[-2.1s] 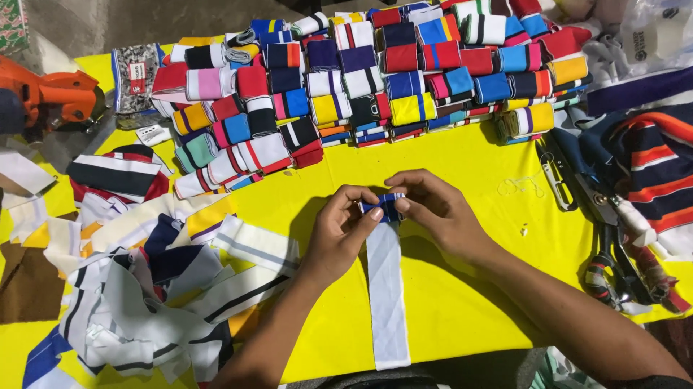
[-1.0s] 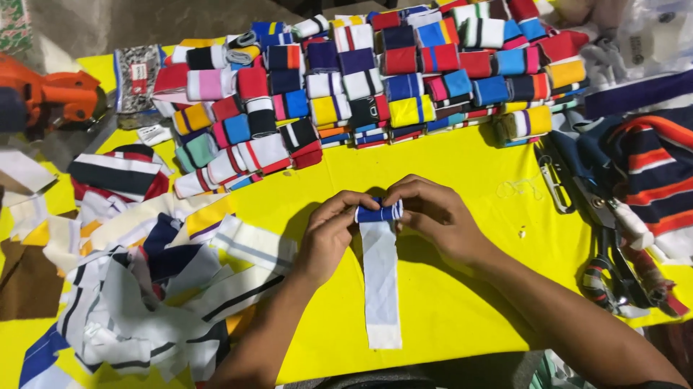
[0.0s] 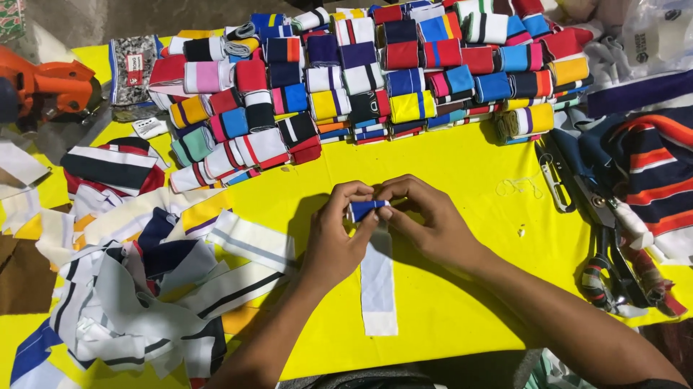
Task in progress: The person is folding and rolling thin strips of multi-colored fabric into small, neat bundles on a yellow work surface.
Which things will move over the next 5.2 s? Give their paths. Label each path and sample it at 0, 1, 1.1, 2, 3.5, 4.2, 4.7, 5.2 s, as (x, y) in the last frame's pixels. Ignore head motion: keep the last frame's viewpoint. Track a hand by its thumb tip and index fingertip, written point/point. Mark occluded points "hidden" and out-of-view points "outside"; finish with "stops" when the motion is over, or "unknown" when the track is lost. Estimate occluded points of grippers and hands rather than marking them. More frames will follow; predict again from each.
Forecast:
blue fabric strip with white stripes and pale backing: (372, 220) (376, 223) (376, 224) (376, 214) (375, 205) stops
left hand: (373, 212)/(368, 191) (361, 212)/(371, 196) (349, 202)/(370, 196) (369, 207)/(364, 190) (366, 208)/(363, 191) (375, 211)/(370, 189) (368, 208)/(369, 196) (374, 212)/(371, 191)
right hand: (381, 215)/(374, 200) (395, 214)/(381, 195) (396, 208)/(382, 196) (390, 211)/(378, 196) stops

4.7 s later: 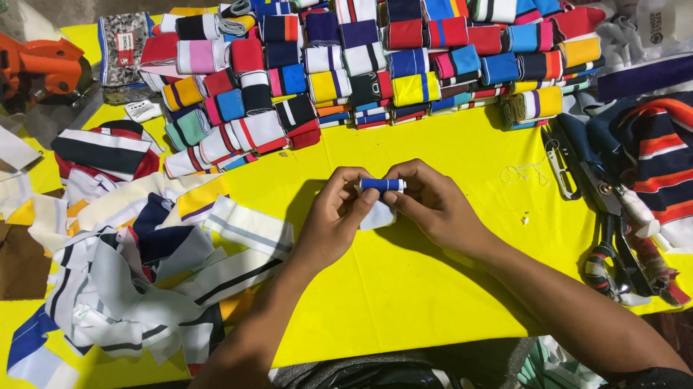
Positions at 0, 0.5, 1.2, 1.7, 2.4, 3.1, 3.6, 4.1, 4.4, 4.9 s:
blue fabric strip with white stripes and pale backing: (381, 188) (378, 191) (377, 189) (377, 193) (377, 183) (531, 97) (536, 93) (542, 97) (553, 95) (553, 95)
white fabric strip with black stripe: (251, 240) (251, 240) (251, 240) (251, 240) (251, 240) (251, 240) (251, 240) (251, 240) (273, 254) (382, 214)
left hand: (369, 195)/(370, 183) (376, 199)/(373, 178) (371, 196)/(366, 182) (374, 200)/(369, 179) (373, 194)/(372, 180) (377, 200)/(377, 178) (377, 202)/(378, 183) (286, 237)/(297, 209) (260, 235)/(257, 237) (390, 190)/(393, 175)
right hand: (393, 201)/(384, 184) (390, 202)/(380, 186) (391, 199)/(379, 180) (402, 202)/(382, 185) (396, 184)/(394, 178) (551, 95)/(547, 79) (554, 82)/(558, 76) (571, 81)/(567, 69) (492, 115)/(482, 111) (383, 213)/(371, 214)

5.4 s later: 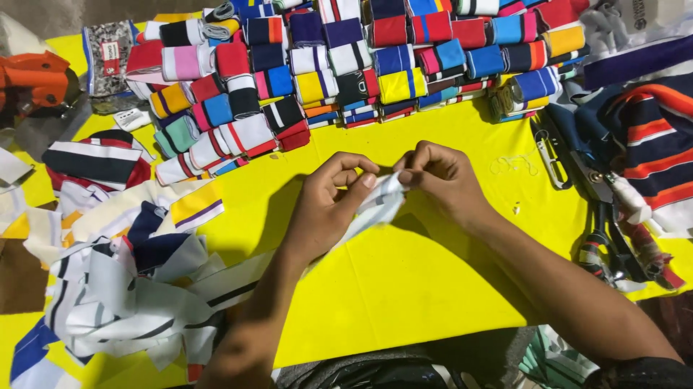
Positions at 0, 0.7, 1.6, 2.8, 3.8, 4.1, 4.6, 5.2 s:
white fabric strip with black stripe: (376, 203) (379, 200) (374, 207) (385, 195) (377, 189) (381, 183) (377, 178) (375, 197)
left hand: (370, 178)/(377, 169) (366, 189)/(370, 174) (363, 199)/(375, 187) (373, 184)/(370, 173) (371, 177)/(372, 173) (380, 183)/(377, 179) (372, 186)/(370, 173) (354, 186)/(371, 180)
right hand: (399, 174)/(412, 182) (386, 187)/(374, 187) (379, 204)/(365, 176) (403, 170)/(386, 171) (393, 180)/(386, 154) (392, 177)/(388, 163) (389, 183)/(383, 176) (405, 175)/(389, 174)

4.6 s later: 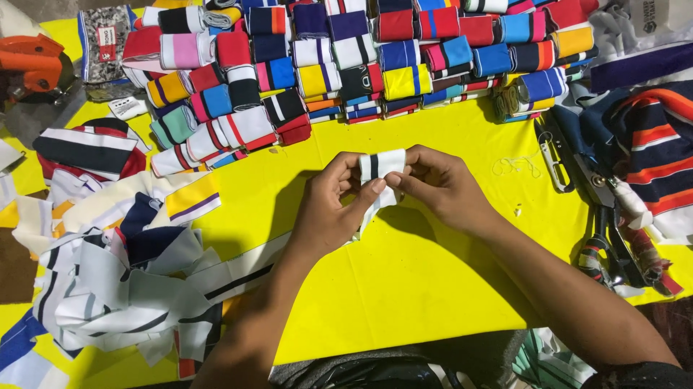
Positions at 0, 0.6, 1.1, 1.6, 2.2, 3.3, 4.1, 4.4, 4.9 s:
white fabric strip with black stripe: (381, 175) (378, 195) (378, 184) (376, 180) (374, 196) (375, 179) (398, 184) (386, 188) (383, 183)
left hand: (376, 184)/(373, 171) (357, 183)/(374, 177) (386, 194)/(379, 165) (373, 182)/(369, 172) (357, 185)/(372, 180) (385, 190)/(371, 160) (389, 198)/(381, 162) (382, 187)/(385, 176) (373, 179)/(377, 168)
right hand: (392, 181)/(386, 173) (409, 173)/(393, 172) (395, 181)/(391, 165) (392, 186)/(384, 170) (395, 183)/(384, 179) (391, 179)/(387, 164) (414, 168)/(416, 153) (395, 183)/(391, 164) (394, 187)/(388, 169)

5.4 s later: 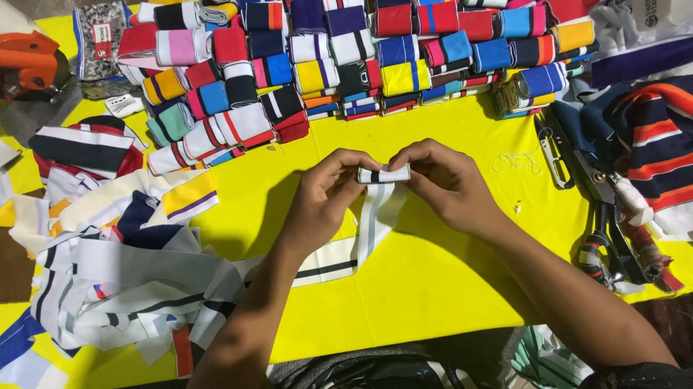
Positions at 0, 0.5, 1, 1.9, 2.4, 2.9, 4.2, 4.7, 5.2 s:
white fabric strip with black stripe: (382, 186) (385, 190) (384, 184) (381, 188) (377, 178) (374, 190) (406, 169) (390, 180) (385, 185)
left hand: (364, 179)/(375, 166) (374, 182)/(381, 171) (375, 180)/(375, 162) (358, 179)/(371, 168) (379, 183)/(372, 159) (357, 182)/(372, 176) (390, 204)/(394, 193) (389, 196)/(378, 174) (387, 189)/(385, 183)
right hand: (404, 176)/(394, 165) (402, 177)/(391, 177) (393, 187)/(384, 171) (406, 175)/(385, 167) (395, 184)/(384, 172) (401, 178)/(389, 168) (439, 139)/(442, 124) (403, 171)/(397, 150) (391, 189)/(387, 177)

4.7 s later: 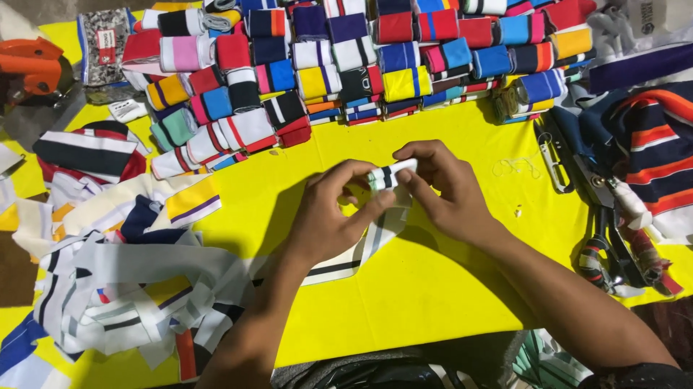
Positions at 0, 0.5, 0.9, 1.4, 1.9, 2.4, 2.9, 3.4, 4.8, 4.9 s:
white fabric strip with black stripe: (391, 184) (386, 188) (385, 189) (384, 181) (387, 195) (386, 182) (382, 176) (381, 178) (372, 179) (374, 178)
left hand: (390, 199)/(380, 177) (388, 192)/(386, 186) (378, 186)/(383, 184) (374, 187)/(373, 173) (363, 184)/(380, 176) (383, 189)/(382, 174) (368, 179)/(380, 167) (370, 181)/(378, 170) (373, 176)/(368, 167) (376, 181)/(369, 171)
right hand: (404, 175)/(398, 154) (392, 192)/(388, 181) (396, 185)/(387, 178) (399, 187)/(391, 170) (417, 177)/(397, 171) (400, 180)/(397, 163) (396, 177)/(381, 164) (393, 188)/(386, 169) (392, 183)/(382, 141) (394, 181)/(382, 166)

